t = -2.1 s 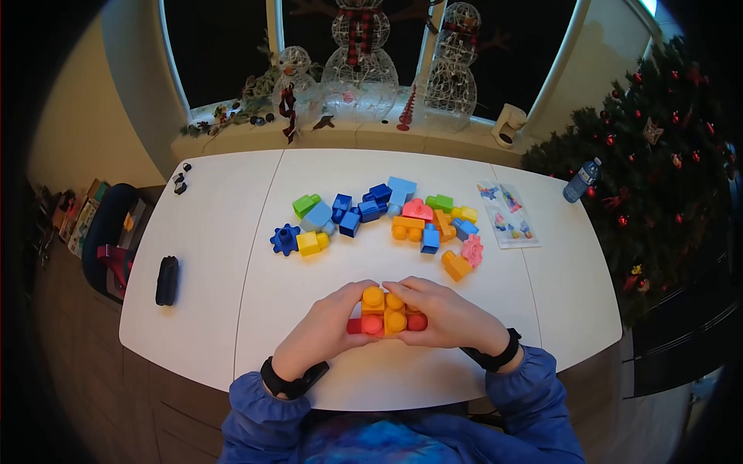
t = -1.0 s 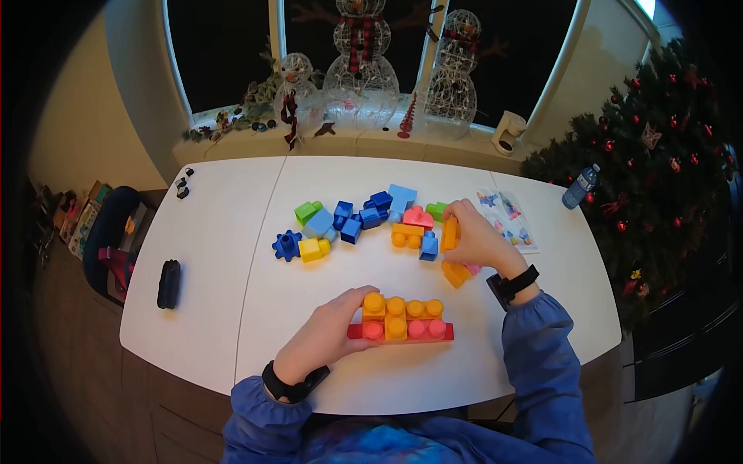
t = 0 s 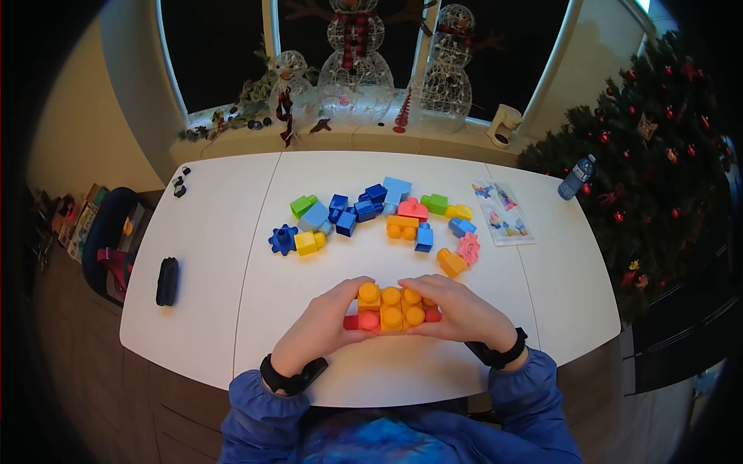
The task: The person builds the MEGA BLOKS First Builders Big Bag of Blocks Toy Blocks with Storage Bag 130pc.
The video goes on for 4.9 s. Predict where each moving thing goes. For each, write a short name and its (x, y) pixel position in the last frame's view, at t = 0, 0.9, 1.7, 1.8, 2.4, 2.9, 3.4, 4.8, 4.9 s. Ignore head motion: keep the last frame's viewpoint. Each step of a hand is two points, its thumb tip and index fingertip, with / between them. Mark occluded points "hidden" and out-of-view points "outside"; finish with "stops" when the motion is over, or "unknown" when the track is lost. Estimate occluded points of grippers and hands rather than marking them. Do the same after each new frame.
orange single-stud block: (452, 262) (447, 262) (436, 296) (436, 297) (435, 285) stops
orange two-stud block: (402, 227) (402, 227) (402, 227) (402, 227) (400, 227) (402, 223) (407, 279) (398, 281) (398, 281)
right hand: (410, 332)/(402, 284) (447, 269)/(449, 256) (435, 307)/(433, 286) (435, 309)/(432, 287) (409, 239)/(403, 219) (406, 240)/(405, 215) (421, 277)/(406, 269) (438, 290)/(436, 275) (436, 285)/(433, 272)

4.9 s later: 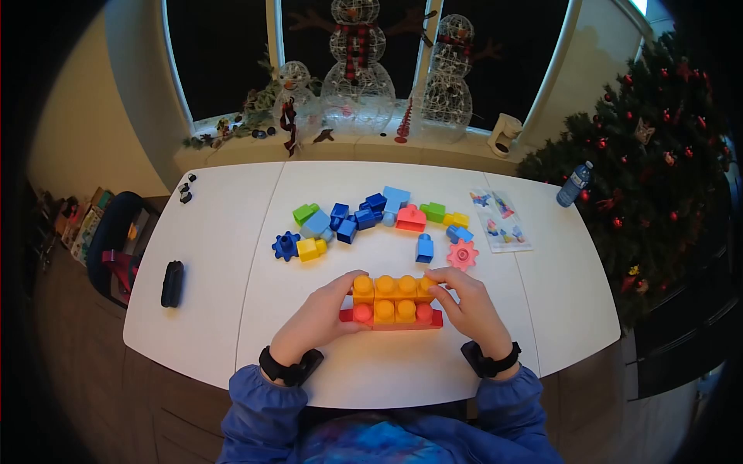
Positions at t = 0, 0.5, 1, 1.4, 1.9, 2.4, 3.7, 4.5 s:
light blue block with peg: (317, 225) (317, 225) (321, 223) (323, 225) (314, 248) (352, 293) (375, 301) (375, 302)
pink block with peg: (411, 218) (411, 218) (411, 218) (411, 218) (411, 218) (411, 218) (409, 218) (419, 251)
left hand: (368, 327)/(366, 274) (361, 323)/(363, 265) (329, 237)/(319, 215) (330, 238)/(319, 215) (321, 245)/(314, 240) (360, 311)/(347, 276) (359, 317)/(370, 293) (357, 318)/(370, 293)
right hand: (431, 289)/(429, 276) (428, 286)/(427, 272) (429, 286)/(427, 272) (429, 286)/(427, 272) (428, 286)/(428, 273) (428, 286)/(426, 271) (411, 221)/(413, 206) (421, 271)/(421, 222)

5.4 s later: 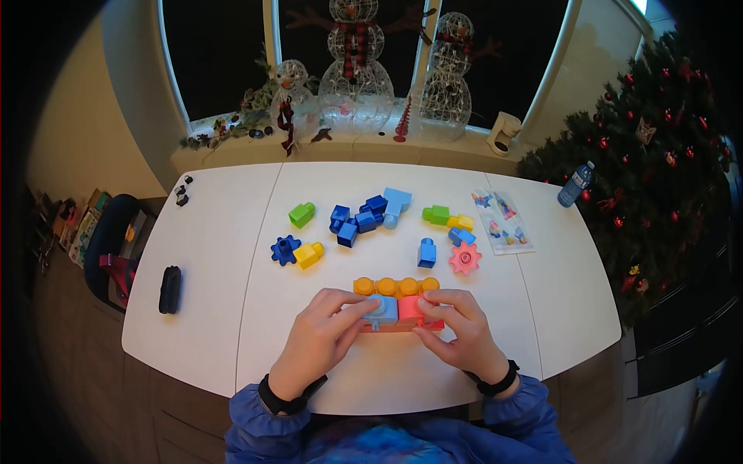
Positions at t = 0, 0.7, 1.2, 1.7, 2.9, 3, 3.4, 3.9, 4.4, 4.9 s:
yellow block: (308, 255) (308, 255) (313, 251) (364, 277) stops
dark blue block: (367, 220) (367, 220) (367, 220) (367, 220) (367, 220) (367, 220) (367, 220) (368, 222) (391, 257) (387, 281)
left hand: (360, 323)/(376, 301) (360, 318)/(367, 298) (305, 260)/(307, 241) (354, 296)/(362, 259) (372, 323)/(362, 270) stops
right hand: (416, 332)/(421, 305) (424, 313)/(429, 301) (423, 314)/(429, 301) (423, 313)/(429, 301) (435, 297)/(439, 278) (443, 256)/(448, 243) (425, 226)/(425, 214) (379, 232)/(367, 213) (403, 274)/(395, 241) (393, 294)/(379, 264)

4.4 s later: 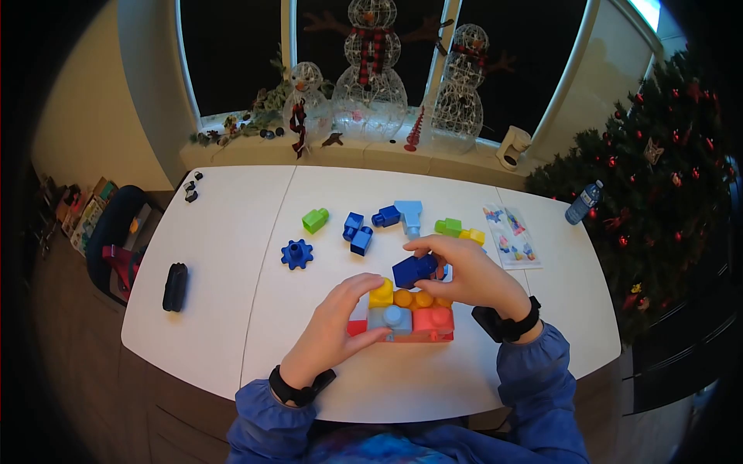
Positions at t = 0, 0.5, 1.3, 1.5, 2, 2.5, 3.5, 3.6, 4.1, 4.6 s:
yellow block: (472, 237) (472, 237) (472, 237) (472, 237) (472, 237) (472, 237) (480, 224) (477, 244) (449, 293) (450, 294)
dark blue block: (413, 270) (407, 293) stops
dark blue block: (387, 216) (387, 216) (380, 220) (391, 212) (432, 290) stops
right hand: (420, 286)/(414, 253) (409, 305)/(398, 275) (388, 223)/(373, 216) (395, 221)/(388, 199) (441, 302)/(439, 280) (439, 302)/(436, 285) (482, 236)/(485, 207) (479, 259)/(483, 228) (451, 309)/(452, 287) (447, 318)/(451, 288)

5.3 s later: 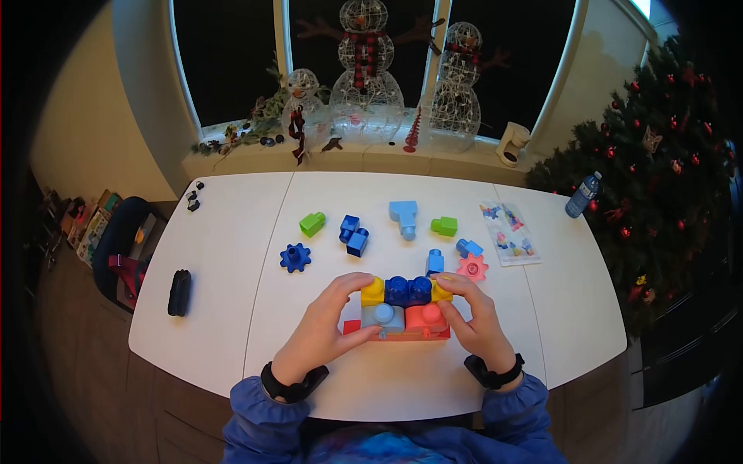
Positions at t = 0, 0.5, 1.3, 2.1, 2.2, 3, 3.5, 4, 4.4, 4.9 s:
dark blue block: (349, 227) (349, 227) (349, 227) (349, 227) (349, 227) (349, 226) (354, 209) (399, 252) (395, 279) (395, 279)
green block: (312, 224) (312, 224) (317, 221) (371, 279) stops
left hand: (377, 330)/(371, 280) (378, 331)/(369, 279) (312, 227)/(307, 219) (363, 298)/(362, 265) (362, 300)/(361, 268) (355, 226)/(341, 214) (357, 217)/(348, 192) (399, 277)/(406, 235) (393, 301)/(391, 264) (394, 302)/(389, 259)

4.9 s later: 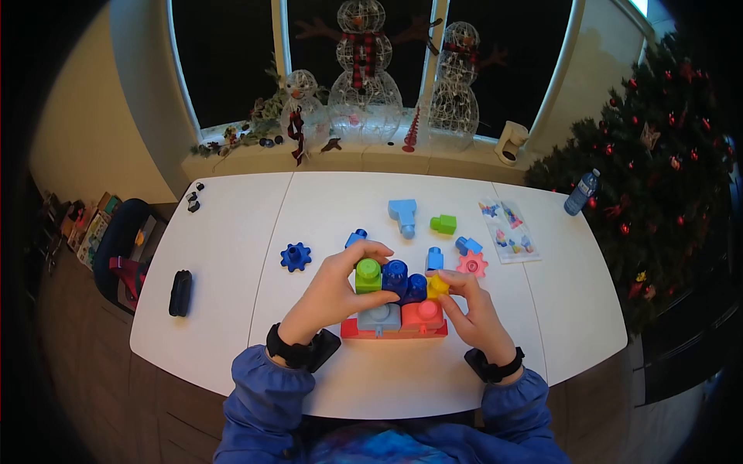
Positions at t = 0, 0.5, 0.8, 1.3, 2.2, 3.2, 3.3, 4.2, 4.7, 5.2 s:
dark blue block: (356, 238) (357, 238) (354, 229) (417, 240) (420, 277) stops
green block: (443, 224) (443, 224) (443, 224) hidden hidden (440, 221) (443, 212) (442, 278) stops
left hand: (394, 299)/(388, 256) (366, 250)/(351, 230) (357, 238)/(349, 220) (406, 268)/(406, 222) (385, 299)/(382, 263) (383, 327)/(368, 272) (383, 327)/(369, 273) unknown
right hand: (440, 298)/(439, 277) (440, 297)/(439, 277) (438, 300)/(438, 279) (421, 265)/(425, 214) (423, 297)/(423, 262) (448, 222)/(437, 212) (448, 219)/(439, 199) (447, 294)/(448, 264) (447, 293)/(447, 263) (464, 253)/(463, 230)

